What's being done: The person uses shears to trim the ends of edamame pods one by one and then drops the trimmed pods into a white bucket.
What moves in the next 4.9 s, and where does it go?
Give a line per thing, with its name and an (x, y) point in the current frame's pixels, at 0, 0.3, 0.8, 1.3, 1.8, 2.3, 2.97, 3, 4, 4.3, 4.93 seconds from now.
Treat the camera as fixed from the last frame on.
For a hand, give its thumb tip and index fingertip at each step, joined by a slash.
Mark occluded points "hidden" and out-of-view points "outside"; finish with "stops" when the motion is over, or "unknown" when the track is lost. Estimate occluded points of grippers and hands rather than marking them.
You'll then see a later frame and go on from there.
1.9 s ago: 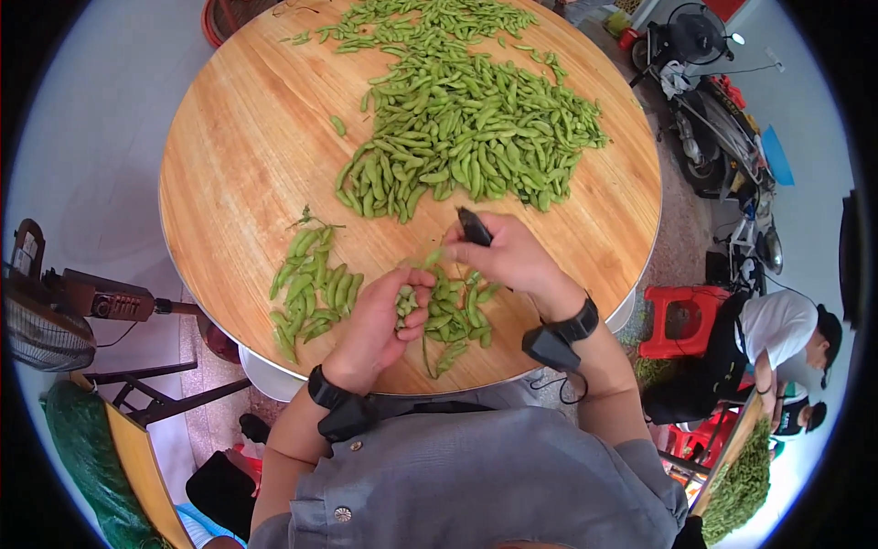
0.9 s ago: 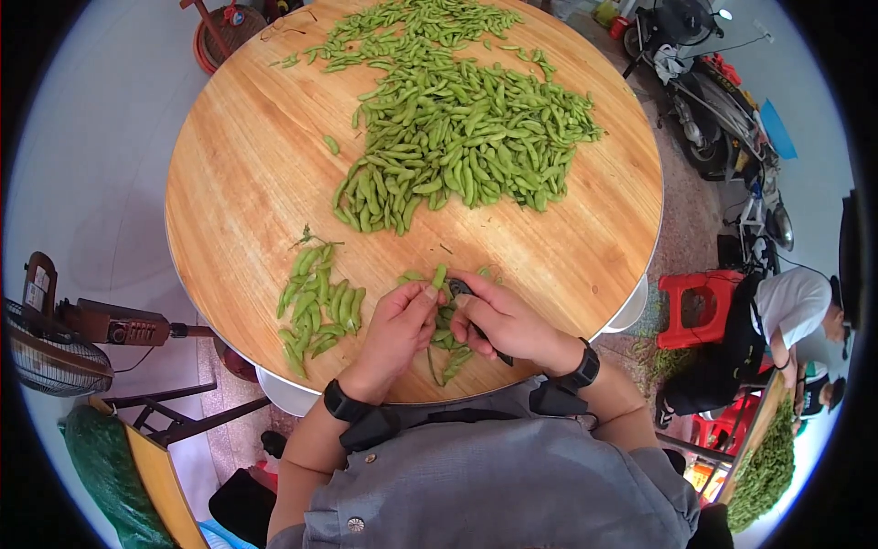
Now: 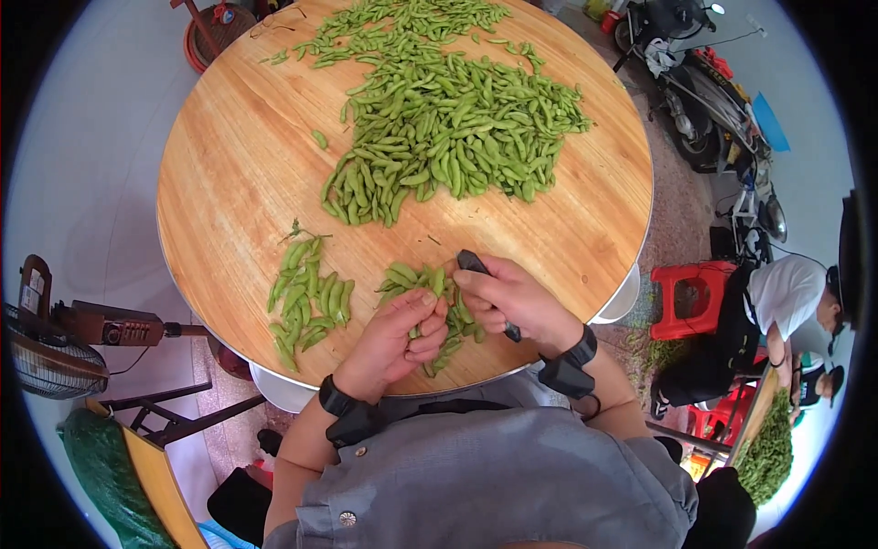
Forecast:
small black knife: (476, 269) (471, 274) (471, 279) (466, 277) (470, 269) (453, 279) (470, 268) (470, 265) (470, 284) (486, 266) (428, 285)
green edamame pod: (438, 283) (447, 296) (439, 306) (431, 290) (433, 292) (428, 281) (434, 289) (434, 289) (453, 309) (463, 292) hidden
pile of empty edamame shells: (428, 309) (428, 309) (428, 309) (428, 309) (428, 309) (428, 309) (428, 309) (428, 309) (428, 309) (428, 309) (409, 318)
handful of shelled beans: (414, 332) (418, 341) (421, 335) (421, 323) (420, 313) (421, 316) (421, 320) (421, 319) (422, 322) (422, 324) (366, 329)
left hand: (427, 294)/(437, 312) (430, 302)/(437, 327) (439, 299)/(450, 324) (426, 279)/(425, 296) (422, 277)/(432, 289) (417, 272)/(425, 292) (419, 275)/(432, 298) (421, 274)/(434, 299) (447, 312)/(453, 320) (430, 310)/(445, 323) (365, 297)/(378, 316)
right hand: (461, 275)/(450, 280) (457, 282)/(469, 293) (452, 293)/(464, 304) (441, 289)/(454, 289) (448, 292)/(448, 287) (446, 291)/(453, 275) (448, 285)/(446, 289) (453, 284)/(450, 286) (464, 309)/(468, 310) (475, 286)/(478, 291) (432, 318)/(430, 265)

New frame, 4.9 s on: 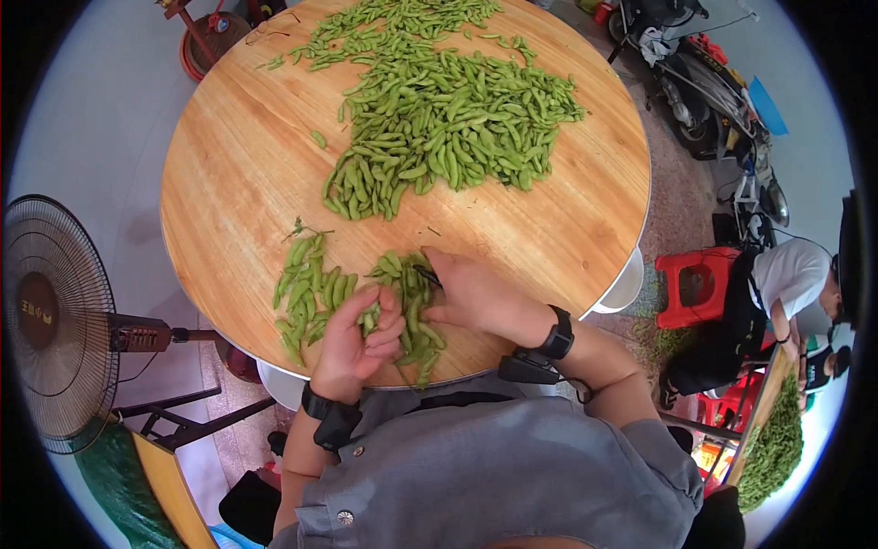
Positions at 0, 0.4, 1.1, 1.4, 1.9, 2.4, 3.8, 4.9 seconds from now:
small black knife: (429, 276) (500, 265) (514, 274) (486, 276) (441, 286) (423, 272) (428, 298) (291, 336)
pile of empty edamame shells: (412, 309) (407, 305) (407, 305) (407, 305) (409, 304) (399, 289) (295, 330) (304, 307)
pile of empty edamame shells: (310, 291) (310, 291) (310, 291) (310, 291) (310, 291) (310, 291) (256, 313) (291, 314)
handful of shelled beans: (369, 320) (297, 410) hidden hidden hidden hidden hidden hidden
left hand: (367, 289)/(380, 306) (291, 392)/(298, 406) (372, 305)/(387, 306) (367, 305)/(383, 306) (308, 361)/(323, 368) (447, 337)/(466, 336) (301, 334)/(297, 312) (315, 374)/(289, 335)
right hand: (434, 309)/(431, 257) (480, 287)/(478, 265) (494, 297)/(491, 283) (465, 303)/(465, 277) (431, 328)/(441, 251) (429, 310)/(421, 234) (420, 326)/(414, 290) (305, 363)/(309, 341)

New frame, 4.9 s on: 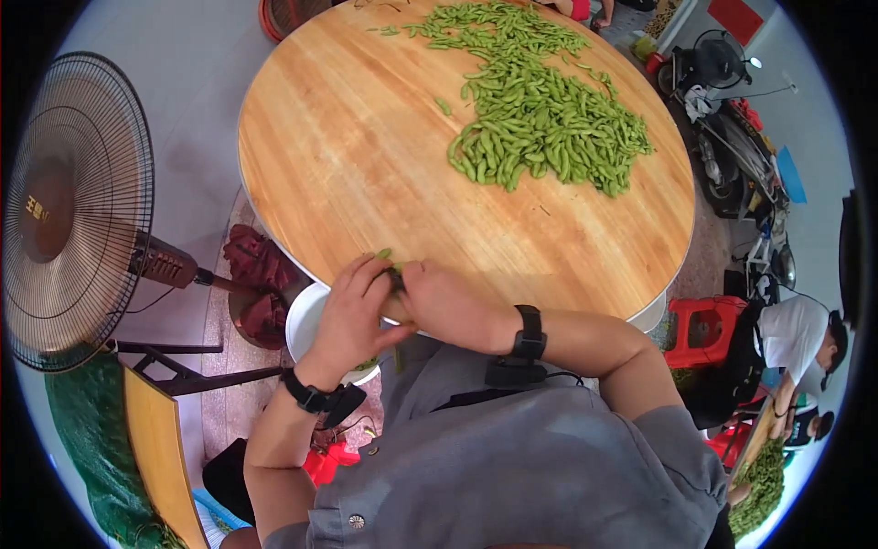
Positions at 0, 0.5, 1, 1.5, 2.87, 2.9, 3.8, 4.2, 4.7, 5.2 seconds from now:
small black knife: (397, 279) (414, 239) (521, 175) (594, 219) (557, 251) (556, 252) (567, 251) (560, 249) (557, 248) (554, 253)
green edamame pod: hidden hidden hidden (563, 235) (530, 236) (529, 237) (532, 240) (537, 246) (533, 242) (535, 239)
pile of empty edamame shells: (384, 264) (363, 348) (363, 348) hidden hidden hidden hidden hidden hidden hidden
pile of empty edamame shells: (370, 268) (363, 348) (363, 348) hidden hidden hidden hidden hidden hidden hidden
left hand: (406, 326)/(392, 278) (327, 347)/(314, 327) (470, 255)/(471, 253) (556, 235)/(559, 237) (528, 253)/(525, 257) (527, 253)/(523, 257) (549, 244)/(538, 235) (536, 243)/(535, 234) (524, 239)/(525, 233) (527, 238)/(536, 247)
right hand: (406, 309)/(414, 288) (411, 248)/(415, 243) (514, 188)/(521, 179) (577, 217)/(575, 224) (559, 264)/(541, 237) (559, 265)/(540, 238) (564, 262)/(540, 243) (560, 261)/(538, 247) (547, 253)/(551, 258) (551, 261)/(555, 247)

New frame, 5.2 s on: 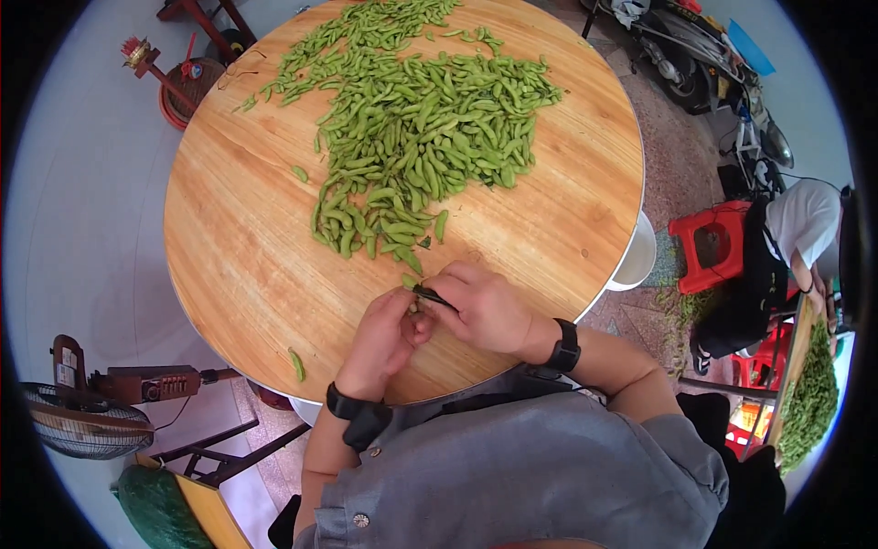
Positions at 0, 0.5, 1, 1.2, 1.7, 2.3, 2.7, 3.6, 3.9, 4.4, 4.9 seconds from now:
small black knife: (435, 298) (444, 268) (452, 210) (458, 215) (455, 256) (451, 277) (449, 280) (449, 265) (443, 289) (452, 263) (456, 263)
green edamame pod: (440, 225) (440, 225) (441, 226) (441, 242) (410, 266) (420, 269) (421, 276) (423, 299) (420, 291) (433, 280) (433, 281)
left hand: (407, 287)/(421, 292) (408, 283)/(418, 279) (390, 273)/(401, 287) (398, 276)/(414, 285) (407, 277)/(423, 282) (418, 282)/(426, 284) (415, 290)/(423, 293) (416, 285)/(431, 305) (413, 274)/(430, 293) (417, 276)/(437, 271) (416, 284)/(422, 288)
right hand: (433, 308)/(433, 291) (428, 286)/(429, 273) (442, 228)/(462, 216) (440, 239)/(453, 238) (449, 269)/(436, 257) (447, 291)/(427, 266) (448, 287)/(424, 273) (431, 285)/(443, 290) (432, 297)/(443, 285) (433, 274)/(437, 278) (440, 275)/(447, 281)

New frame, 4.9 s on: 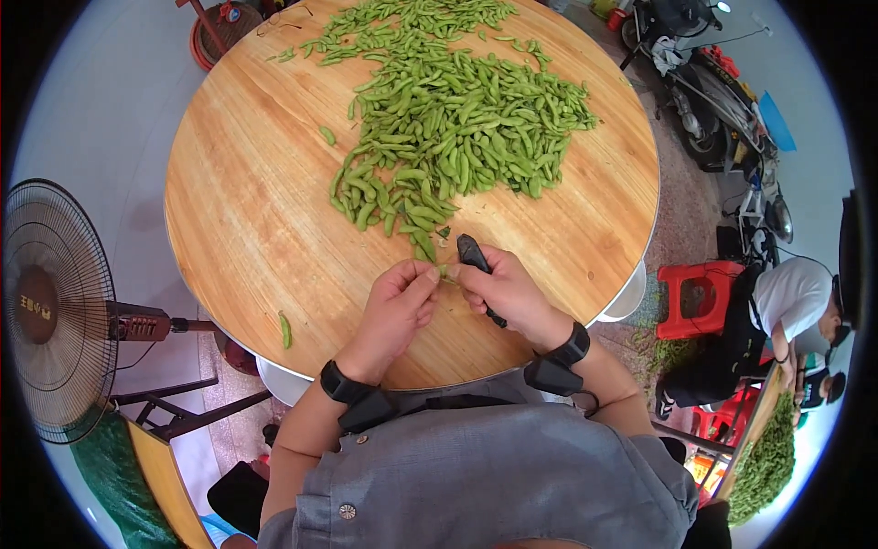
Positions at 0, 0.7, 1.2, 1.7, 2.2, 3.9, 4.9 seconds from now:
small black knife: (473, 258) (468, 263) (469, 262) (471, 256) (432, 285) (448, 272) (464, 263)
green edamame pod: (446, 272) (446, 281) (443, 277) (441, 274) (413, 285) hidden hidden
green edamame pod: (425, 246) (425, 246) (425, 246) (425, 246) (425, 246) (425, 264) (436, 290)
handful of shelled beans: hidden (408, 290) (403, 287) (391, 292) (379, 297) (399, 290) (421, 313)
left hand: (429, 271)/(433, 276) (439, 279)/(439, 279) (429, 271)/(430, 272) (423, 281)/(434, 281) (383, 275)/(390, 274) (421, 280)/(420, 278) (432, 277)/(446, 304)
right hand: (455, 267)/(460, 274) (450, 280)/(454, 285) (448, 281)/(446, 280) (453, 277)/(453, 275) (427, 300)/(442, 281) (448, 285)/(425, 253) (447, 273)/(457, 286)

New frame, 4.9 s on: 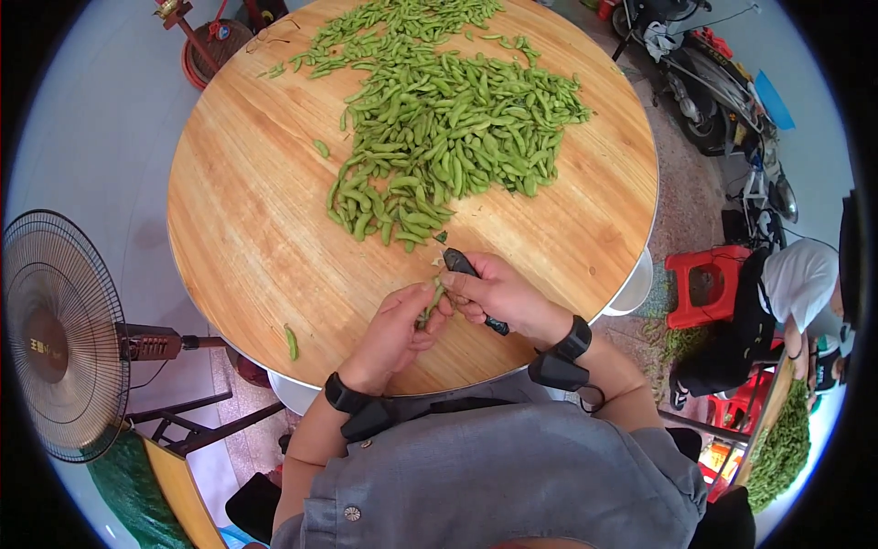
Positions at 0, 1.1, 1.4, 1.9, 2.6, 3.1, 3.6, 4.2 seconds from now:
small black knife: (461, 268) (468, 250) (441, 239) (446, 243) (452, 275) (446, 276) (456, 273) (455, 273)
green edamame pod: (435, 295) (442, 274) hidden hidden hidden hidden hidden hidden
green edamame pod: hidden hidden hidden (428, 273) (422, 271) (421, 271) (422, 271) (437, 289)
handful of shelled beans: (421, 320) (420, 312) (388, 316) (408, 310) (400, 303) (393, 298) (401, 315) hidden
left hand: (430, 283)/(445, 309) (427, 294)/(439, 286) (393, 297)/(403, 294) (409, 282)/(425, 288) (416, 281)/(425, 286) (420, 286)/(422, 286) (408, 279)/(421, 290) (430, 283)/(436, 300)
right hand: (444, 278)/(455, 290) (454, 263)/(458, 256) (428, 262)/(437, 248) (427, 256)/(432, 264) (451, 284)/(432, 267) (446, 287)/(426, 262) (455, 281)/(430, 265) (448, 289)/(454, 295)

